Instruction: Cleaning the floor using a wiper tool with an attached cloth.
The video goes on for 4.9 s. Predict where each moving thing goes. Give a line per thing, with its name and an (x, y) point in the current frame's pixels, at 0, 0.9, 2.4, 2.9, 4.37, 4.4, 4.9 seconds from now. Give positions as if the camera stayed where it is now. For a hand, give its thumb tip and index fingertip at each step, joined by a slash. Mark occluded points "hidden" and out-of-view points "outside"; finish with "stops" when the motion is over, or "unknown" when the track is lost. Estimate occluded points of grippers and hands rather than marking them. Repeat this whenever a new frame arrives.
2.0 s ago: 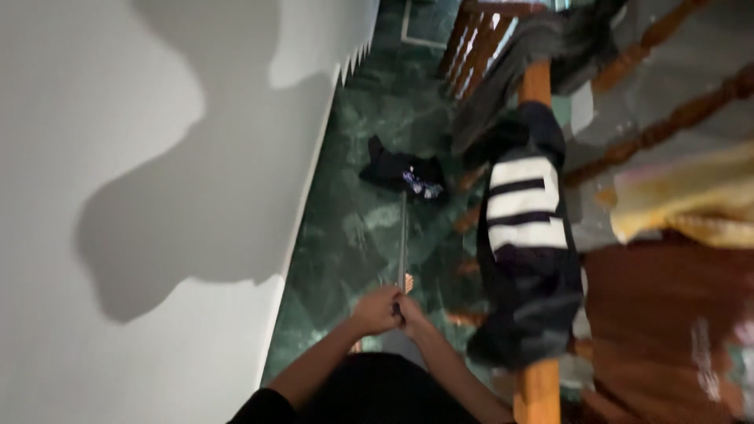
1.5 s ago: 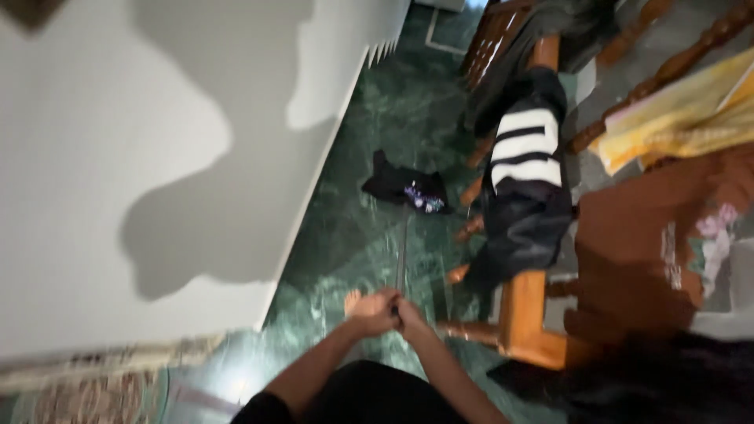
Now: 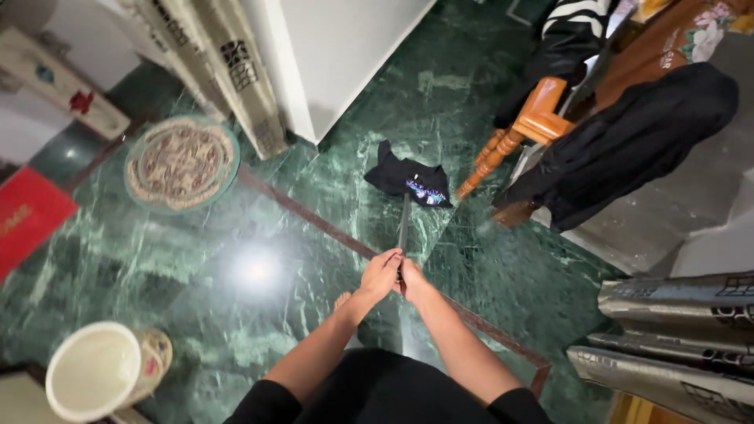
long-handled floor wiper with black cloth: (408, 190) (474, 323) outside outside (528, 289) (524, 294) (425, 408)
left hand: (397, 257)/(399, 251) outside outside outside (553, 412)/outside (550, 419)/outside outside
right hand: (399, 255)/(390, 258) (478, 394)/(477, 403) outside outside (537, 403)/(548, 411) (535, 410)/(547, 418) outside

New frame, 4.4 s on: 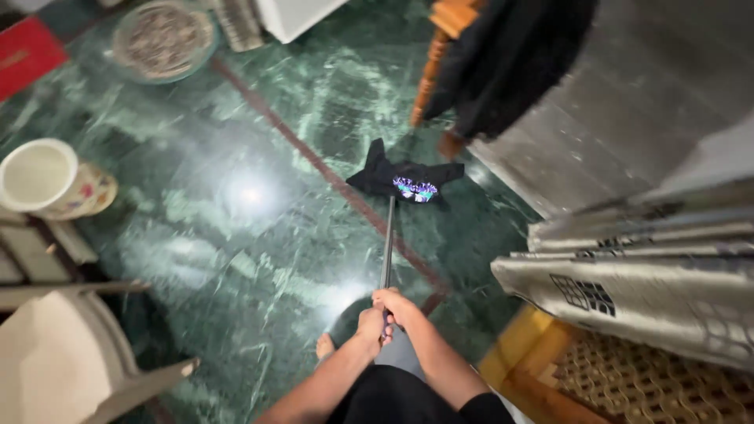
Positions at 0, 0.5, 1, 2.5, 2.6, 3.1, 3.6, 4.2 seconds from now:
long-handled floor wiper with black cloth: (395, 187) (265, 259) (282, 287) outside outside outside outside outside
left hand: (379, 301)/(389, 315) (335, 367)/(351, 372) (367, 410)/(381, 413) outside outside outside outside outside
right hand: (374, 295)/(381, 303) (330, 365)/(337, 371) (356, 398)/(365, 404) outside outside outside outside outside

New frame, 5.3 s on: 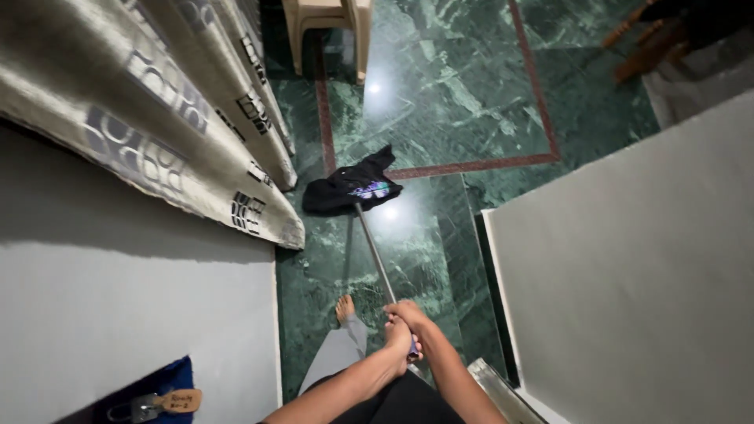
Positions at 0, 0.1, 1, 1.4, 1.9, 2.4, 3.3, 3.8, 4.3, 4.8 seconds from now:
long-handled floor wiper with black cloth: (355, 196) (380, 201) (351, 238) (423, 260) (379, 268) (347, 248) (398, 160) (436, 71) outside outside
left hand: (395, 314)/(409, 330) (408, 328)/(420, 343) (394, 360)/(413, 375) (406, 386)/(416, 403) (341, 407)/outside (367, 385)/(380, 405) (359, 257)/(361, 276) (405, 162)/(391, 158) (440, 77)/(438, 75) outside
right hand: (385, 308)/(391, 315) (399, 318)/(403, 327) (388, 354)/(393, 360) (401, 371)/(401, 384) (342, 391)/(342, 405) (361, 371)/(363, 379) (364, 266)/(352, 278) (397, 176)/(388, 180) (432, 110)/(424, 110) (439, 29)/(435, 32)

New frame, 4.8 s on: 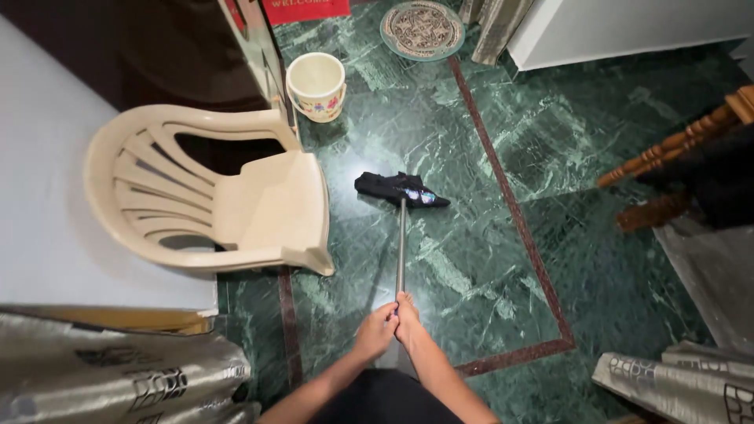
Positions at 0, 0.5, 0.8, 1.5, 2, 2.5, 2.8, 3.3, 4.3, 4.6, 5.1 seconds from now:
long-handled floor wiper with black cloth: (403, 193) (419, 115) (421, 70) outside outside outside outside outside outside outside outside
left hand: (395, 319)/(394, 304) (415, 202)/(413, 195) (417, 153)/(414, 149) (416, 40)/(414, 40) outside outside outside outside/(453, 2) outside outside outside
right hand: (403, 291)/(398, 296) (416, 208)/(411, 216) (417, 165)/(411, 173) (417, 69)/(414, 75) (420, 37)/(418, 39) (436, 43)/(435, 44) (446, 53)/(442, 52) (460, 22)/(456, 23) (555, 22)/(547, 15) (564, 25)/(559, 22) (605, 7)/(603, 6)

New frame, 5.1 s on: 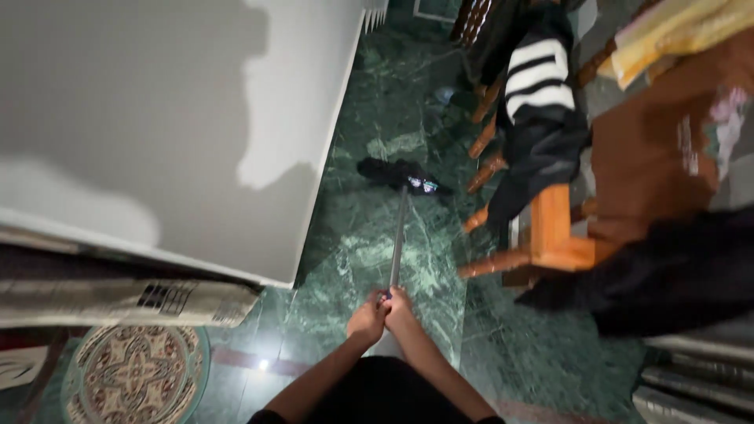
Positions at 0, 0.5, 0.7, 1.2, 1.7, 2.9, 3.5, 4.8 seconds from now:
long-handled floor wiper with black cloth: (404, 179) (443, 103) (453, 74) (443, 21) outside outside (398, 51) (363, 209)
left hand: (388, 302)/(383, 292) (427, 206)/(417, 199) (439, 170)/(431, 166) (436, 99)/(430, 100) (438, 82)/(429, 81) (409, 73)/(402, 63) (409, 124)/(410, 126) (416, 273)/(415, 265)
right hand: (395, 282)/(393, 285) (424, 209)/(416, 213) (436, 182)/(431, 184) (434, 125)/(429, 128) (438, 97)/(435, 99) (403, 82)/(406, 89) (401, 133)/(398, 138) (419, 282)/(418, 282)

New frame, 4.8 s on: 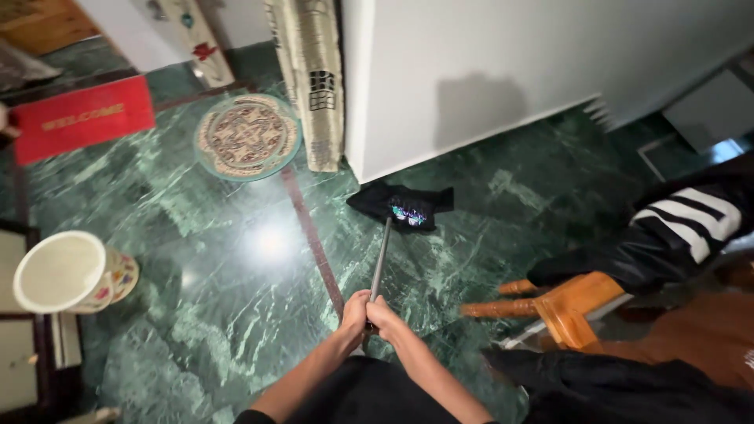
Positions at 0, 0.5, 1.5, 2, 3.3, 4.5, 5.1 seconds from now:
long-handled floor wiper with black cloth: (392, 210) (319, 259) (292, 215) (276, 155) (257, 108) (263, 270) (254, 378)
left hand: (366, 294)/(372, 289) (353, 372)/(356, 356) (342, 323)/(342, 313) (317, 244)/(311, 236) (300, 173)/(306, 177) (337, 360)/(341, 353) outside
right hand: (359, 301)/(358, 301) (351, 384)/(347, 362) (338, 319)/(345, 311) (318, 245)/(323, 237) (300, 187)/(294, 186) (334, 363)/(337, 361) outside

